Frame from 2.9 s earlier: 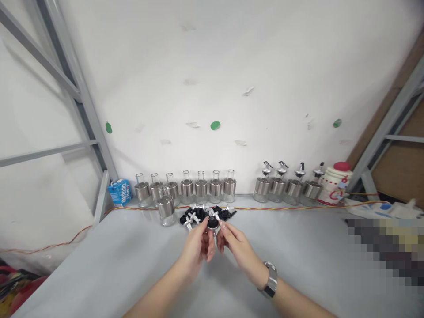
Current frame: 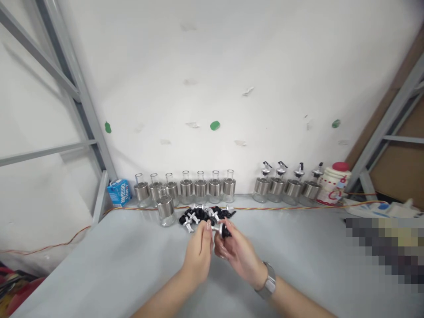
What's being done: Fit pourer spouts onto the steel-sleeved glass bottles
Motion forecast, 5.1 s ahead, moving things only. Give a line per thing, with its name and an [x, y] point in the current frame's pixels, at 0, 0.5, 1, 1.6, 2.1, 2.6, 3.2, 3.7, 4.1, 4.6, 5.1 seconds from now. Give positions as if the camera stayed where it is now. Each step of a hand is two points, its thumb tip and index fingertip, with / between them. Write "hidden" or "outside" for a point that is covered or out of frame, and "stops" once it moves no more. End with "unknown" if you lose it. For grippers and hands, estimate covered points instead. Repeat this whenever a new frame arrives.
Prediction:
silver and black pourer spout: [221, 230] [217, 230] [222, 240] [215, 230] [201, 226] [199, 226] [202, 226] [208, 229] [212, 233] [217, 235] [218, 230]
left hand: [210, 227]/[214, 239] [217, 237]/[220, 240] [219, 239]/[218, 251] [209, 220]/[217, 240] [201, 214]/[206, 218] [208, 222]/[206, 221] [212, 225]/[210, 225] [220, 230]/[214, 230] [223, 235]/[219, 232] [228, 238]/[225, 238] [223, 233]/[228, 235]
right hand: [228, 221]/[219, 226] [223, 224]/[208, 220] [224, 231]/[229, 248] [222, 228]/[222, 241] [233, 217]/[227, 214] [224, 226]/[219, 223] [225, 224]/[224, 224] [228, 218]/[228, 214] [229, 214]/[228, 215] [221, 225]/[222, 224] [225, 222]/[220, 220]

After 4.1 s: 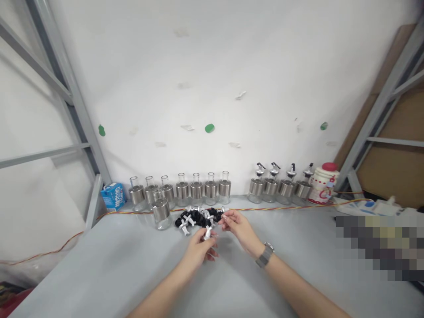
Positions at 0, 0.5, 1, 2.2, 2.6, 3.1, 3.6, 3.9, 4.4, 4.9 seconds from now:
silver and black pourer spout: [207, 235] [212, 236] [213, 232] [208, 229] [197, 238] [198, 239] [203, 234] stops
small black spout lever cap: [227, 215] [227, 215] [227, 215] [227, 215] [227, 215] [227, 219] [227, 221] [227, 222] [230, 223] [230, 223]
left hand: [218, 237]/[215, 234] [224, 239]/[220, 239] [219, 234]/[223, 237] [216, 229]/[215, 232] [202, 218]/[202, 236] [203, 220]/[204, 238] [204, 219]/[212, 224] [203, 219]/[211, 228] stops
right hand: [224, 216]/[223, 217] [216, 227]/[217, 226] [220, 224]/[215, 222] [227, 220]/[218, 212] [238, 217]/[228, 210] [231, 222]/[225, 217] [227, 224]/[226, 223] [226, 224]/[225, 220] [233, 216]/[231, 214] [230, 223]/[229, 225]

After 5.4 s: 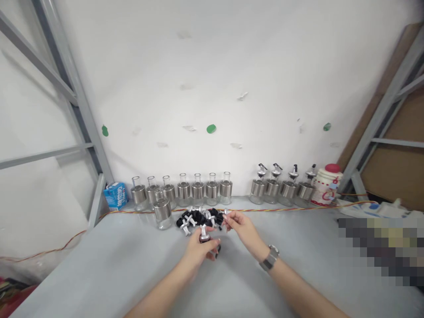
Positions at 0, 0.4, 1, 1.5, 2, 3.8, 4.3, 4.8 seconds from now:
silver and black pourer spout: [204, 236] [199, 233] [200, 234] [206, 235] [209, 244] [208, 237] [211, 238] [211, 239]
small black spout lever cap: [219, 249] [219, 249] [222, 248] [220, 236] [217, 234] [220, 232] [215, 236] [213, 237]
left hand: [220, 240]/[213, 230] [213, 237]/[205, 230] [216, 235]/[207, 233] [216, 230]/[213, 241] [213, 228]/[218, 241] [217, 238]/[212, 224] [216, 238]/[215, 231] [217, 239]/[219, 237]
right hand: [224, 216]/[226, 221] [226, 245]/[221, 240] [227, 250]/[223, 250] [222, 235]/[218, 240] [221, 237]/[216, 237] [225, 224]/[229, 233] [222, 227]/[225, 235] [222, 227]/[225, 236]

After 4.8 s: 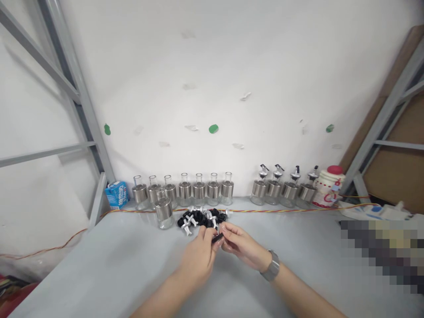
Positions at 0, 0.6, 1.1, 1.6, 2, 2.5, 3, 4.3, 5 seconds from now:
right hand: [224, 227]/[226, 237] [224, 222]/[227, 235] [223, 223]/[228, 235] [224, 222]/[227, 235] [224, 226]/[227, 238] [225, 228]/[227, 238] [223, 229]/[225, 237] [223, 236]/[219, 231] [224, 240]/[222, 242]

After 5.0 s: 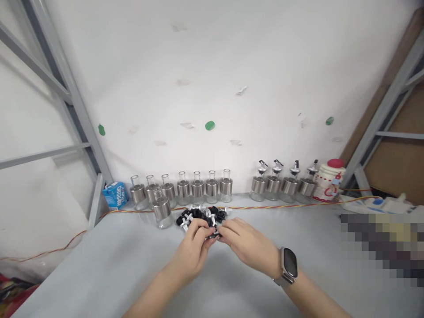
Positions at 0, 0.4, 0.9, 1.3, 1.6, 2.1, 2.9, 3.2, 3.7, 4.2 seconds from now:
silver and black pourer spout: [209, 237] [209, 240] [207, 237] [206, 236] [206, 235] [209, 232] [194, 234] [193, 235] [192, 235] [195, 228]
left hand: [209, 240]/[216, 233] [214, 244]/[219, 236] [211, 232]/[214, 239] [214, 231]/[211, 240] [214, 230]/[210, 239] [208, 224]/[209, 232] [202, 218]/[196, 228] [200, 217]/[197, 226] [198, 216]/[195, 221] [194, 211]/[203, 215]
right hand: [222, 238]/[220, 240] [227, 236]/[223, 244] [224, 238]/[226, 248] [224, 239]/[223, 245] [224, 238]/[221, 242] [221, 236]/[217, 231] [217, 241]/[208, 221] [217, 241]/[209, 220] [217, 240]/[210, 218] [220, 236]/[213, 224]

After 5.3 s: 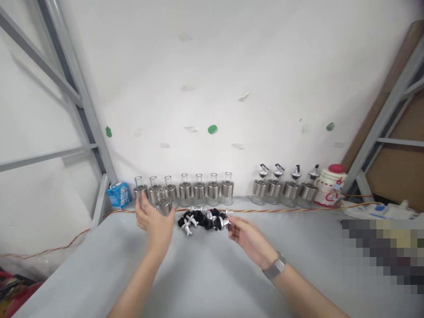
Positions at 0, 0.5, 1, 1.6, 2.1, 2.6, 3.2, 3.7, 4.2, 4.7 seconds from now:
silver and black pourer spout: [227, 223] [225, 225] [238, 211] [233, 212] [226, 216] [225, 217] [210, 204] [217, 216] stops
small black spout lever cap: hidden hidden hidden [239, 206] [228, 204] [225, 207] [210, 196] [221, 208] stops
steel-sleeved glass bottle: [164, 208] [165, 206] [215, 235] [225, 242] [224, 243] [224, 243] [208, 227] [214, 242] [215, 243] [216, 245]
left hand: [176, 205]/[147, 194] [172, 203]/[160, 199] [220, 240]/[212, 220] [232, 254]/[221, 228] [232, 254]/[222, 229] [232, 253]/[223, 229] [211, 228]/[204, 210] [214, 235]/[211, 215] [222, 241]/[218, 222] [223, 241]/[222, 226]
right hand: [229, 216]/[229, 221] [230, 217]/[229, 221] [246, 206]/[245, 208] [239, 205]/[236, 203] [226, 206]/[229, 212] [225, 208]/[228, 216] [219, 247]/[215, 214] [223, 253]/[212, 220] [213, 224]/[213, 211] [214, 222]/[216, 219]

